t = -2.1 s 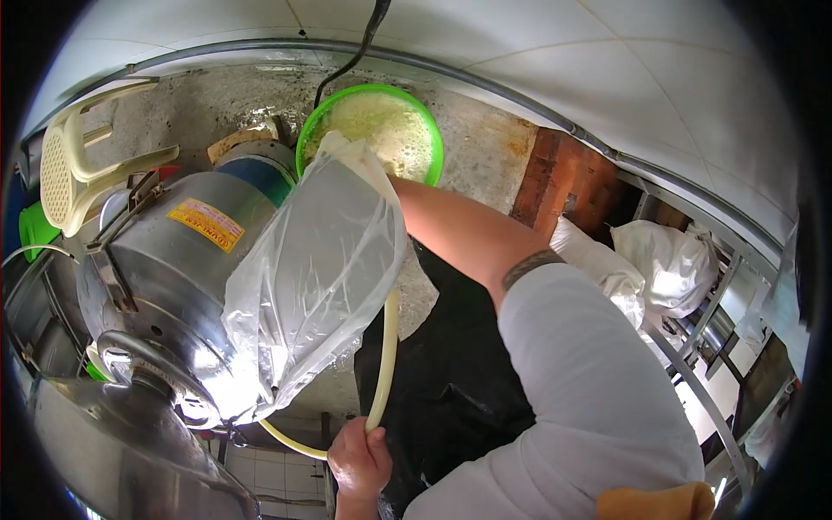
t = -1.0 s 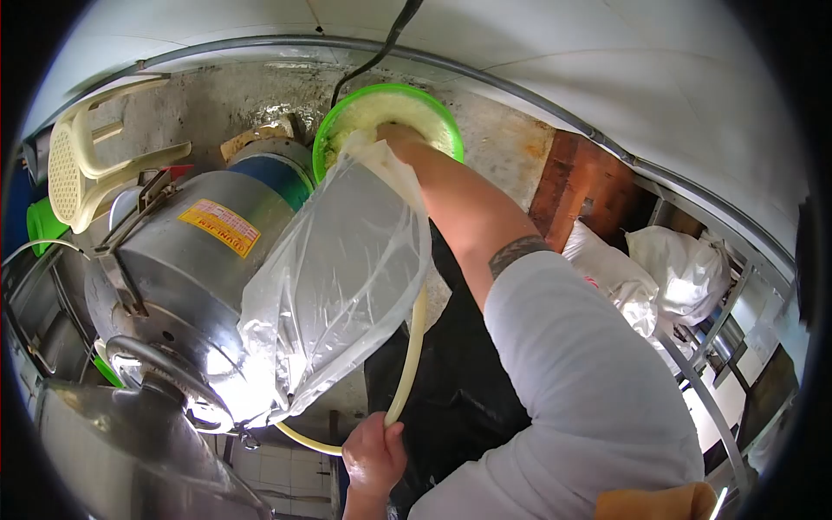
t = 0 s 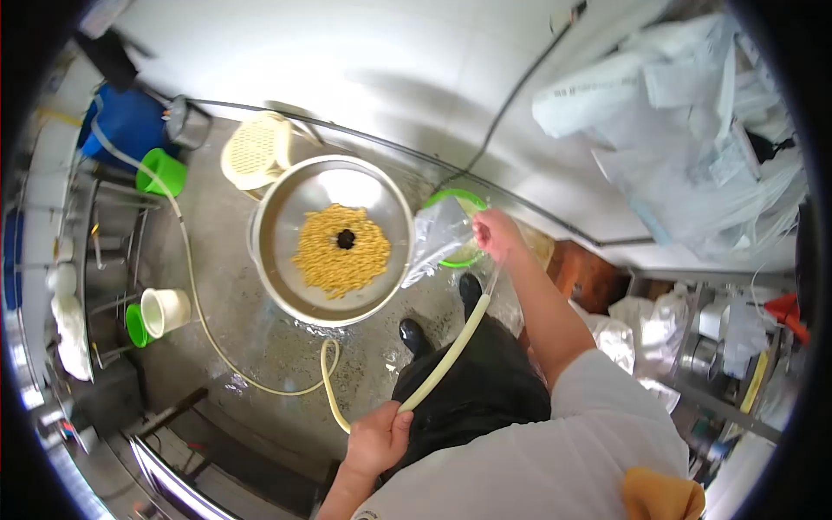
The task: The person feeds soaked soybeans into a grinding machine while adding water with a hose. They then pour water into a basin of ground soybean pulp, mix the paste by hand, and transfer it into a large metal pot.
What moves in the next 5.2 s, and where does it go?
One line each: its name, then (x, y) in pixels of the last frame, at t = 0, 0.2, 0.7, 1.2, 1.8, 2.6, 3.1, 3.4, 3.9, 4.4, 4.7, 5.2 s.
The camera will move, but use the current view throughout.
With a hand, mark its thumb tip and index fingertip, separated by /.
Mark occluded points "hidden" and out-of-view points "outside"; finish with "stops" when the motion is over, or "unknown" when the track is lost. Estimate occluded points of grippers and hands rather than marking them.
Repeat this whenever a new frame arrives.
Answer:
pale yellow water hose: (430, 382) (360, 433) (254, 463) (354, 500) outside (279, 490) (284, 494) (297, 487) (201, 450) outside outside outside
left hand: (408, 413)/(399, 419) (346, 466)/(344, 472) (255, 495)/(263, 500) outside outside (279, 507)/(285, 505) (275, 513)/(273, 509) (278, 506)/(268, 504) (198, 470)/(200, 465) outside/(290, 517) outside outside
right hand: (475, 215)/(479, 222) (415, 240)/(419, 247) (341, 343)/(350, 327) (396, 339)/(377, 313) (392, 345)/(375, 315) (343, 334)/(351, 318) (354, 399)/(361, 402) (358, 397)/(367, 399) (359, 401)/(357, 390) (401, 477)/(395, 480) (413, 515)/(409, 516) outside

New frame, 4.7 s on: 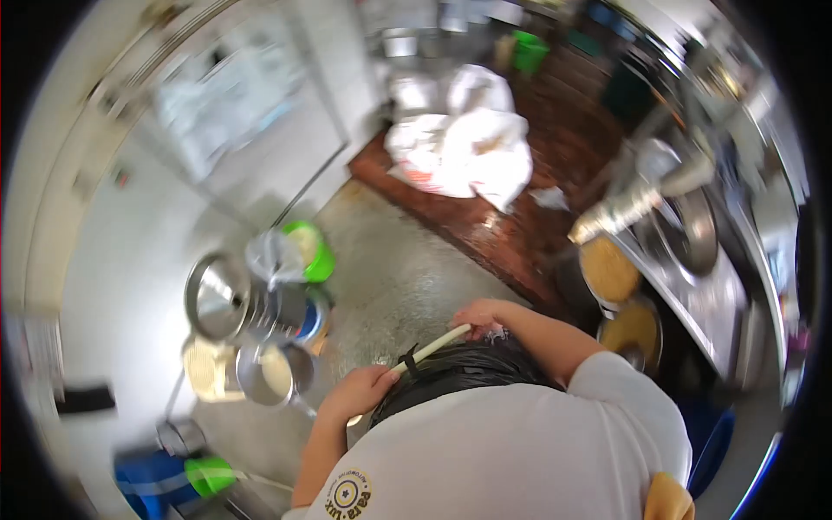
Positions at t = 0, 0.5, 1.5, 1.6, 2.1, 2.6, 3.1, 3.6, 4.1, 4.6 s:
pale yellow water hose: (421, 354) (574, 323) (664, 271) (664, 261) (662, 248) (660, 243) (658, 240) (656, 242) (649, 258) (468, 372)
small steel bowl: (630, 356) (630, 356) (630, 356) (630, 356) (630, 356) (646, 330) (638, 305) (626, 316) (643, 342) (635, 357)
left hand: (399, 375)/(391, 383) (566, 323)/(547, 328) (659, 276)/(651, 276) (659, 266)/(651, 266) (658, 259)/(651, 258) (657, 258)/(648, 252) (655, 255)/(646, 250) (653, 255)/(645, 250) (646, 266)/(636, 266) (466, 388)/(450, 397)
right hand: (453, 325)/(457, 331) (567, 325)/(566, 326) (627, 340)/(622, 340) (625, 342)/(620, 343) (614, 344)/(610, 344) (639, 342)/(646, 343) (637, 314)/(640, 307) (625, 329)/(621, 331) (635, 362)/(635, 358) (629, 382)/(630, 374)

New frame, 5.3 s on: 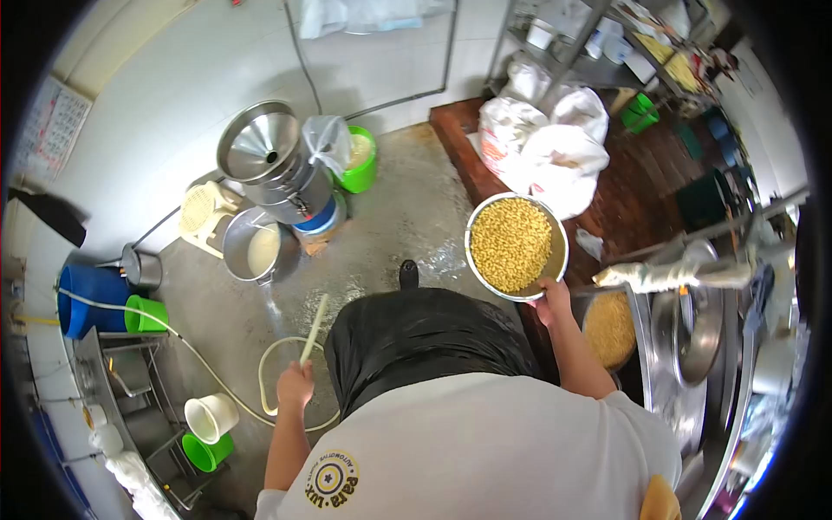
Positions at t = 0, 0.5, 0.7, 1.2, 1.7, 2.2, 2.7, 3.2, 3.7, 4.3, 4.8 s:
pale yellow water hose: (309, 344) (272, 294) (266, 281) (209, 267) (216, 242) (312, 234) (367, 239) (368, 242) (263, 221) (231, 213) (220, 189)
small steel bowl: (516, 247) (303, 86) (253, 86) (212, 96) (356, 139) (539, 307) (618, 405) (611, 399) hidden hidden hidden
left hand: (307, 362)/(299, 373) (272, 307)/(269, 327) (261, 298)/(261, 318) (205, 289)/(209, 306) (213, 261)/(216, 273) (300, 255)/(292, 262) (356, 256)/(342, 263) (348, 265)/(337, 276) (253, 243)/(257, 254) (226, 230)/(229, 240) (226, 201)/(231, 210)
right hand: (539, 283)/(540, 267) (344, 101)/(348, 83) (292, 91)/(291, 64) (264, 101)/(243, 82) (404, 177)/(406, 171) (528, 346)/(526, 344) (598, 414)/(589, 409) (494, 233)/(493, 236) (304, 135)/(302, 140) (278, 170)/(273, 158) (290, 168)/(276, 153)

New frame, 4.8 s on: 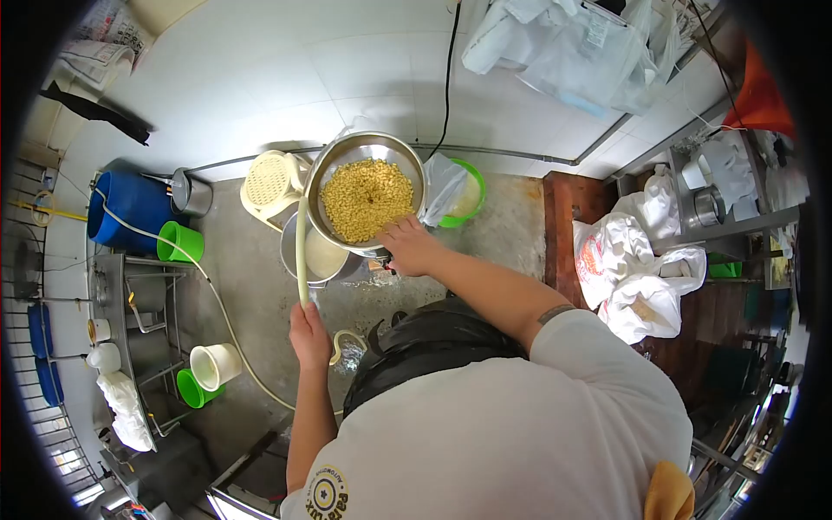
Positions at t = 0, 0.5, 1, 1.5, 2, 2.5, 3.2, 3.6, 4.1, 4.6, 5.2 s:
pale yellow water hose: (302, 277) (306, 235) (313, 235) (307, 237) (308, 237) (308, 234) (307, 236) stops
left hand: (308, 304)/(311, 309) (314, 257)/(315, 268) (319, 258)/(318, 267) (315, 260)/(316, 269) stops

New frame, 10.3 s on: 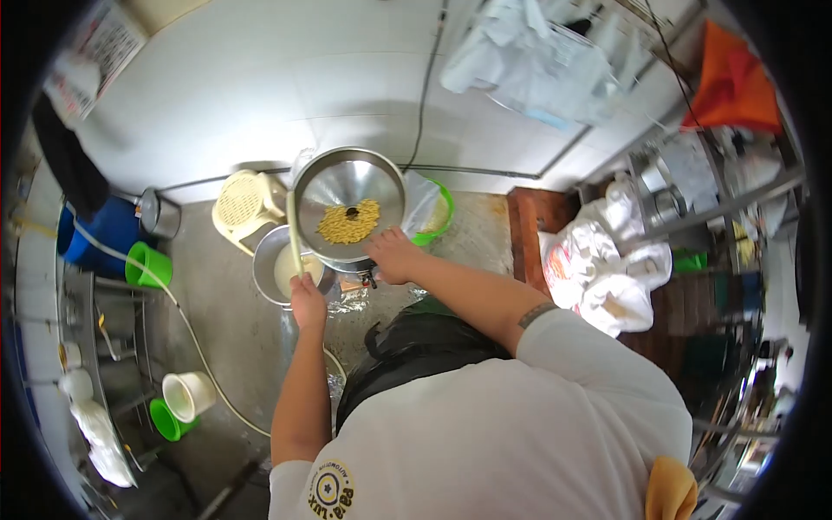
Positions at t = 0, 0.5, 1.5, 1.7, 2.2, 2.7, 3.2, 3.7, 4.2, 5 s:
pale yellow water hose: (295, 247) (295, 247) (294, 251) (292, 249) (285, 254) (285, 263) (283, 258) (301, 288) (246, 365) (233, 470)
left hand: (308, 274)/(306, 280) (305, 272)/(304, 282) (305, 274)/(303, 284) (303, 274)/(302, 283) (293, 278)/(296, 286) (292, 287)/(294, 293) (292, 279)/(296, 287) (299, 317)/(301, 326) (261, 386)/(279, 391) (264, 473)/(277, 467)
right hand: (383, 272)/(372, 250) (384, 270)/(370, 248) (382, 273)/(370, 249) (382, 273)/(370, 248) (341, 247)/(349, 248) (314, 233)/(315, 232) (335, 223)/(340, 200) (342, 215)/(343, 211) (316, 235)/(310, 228) (355, 214)/(352, 205)

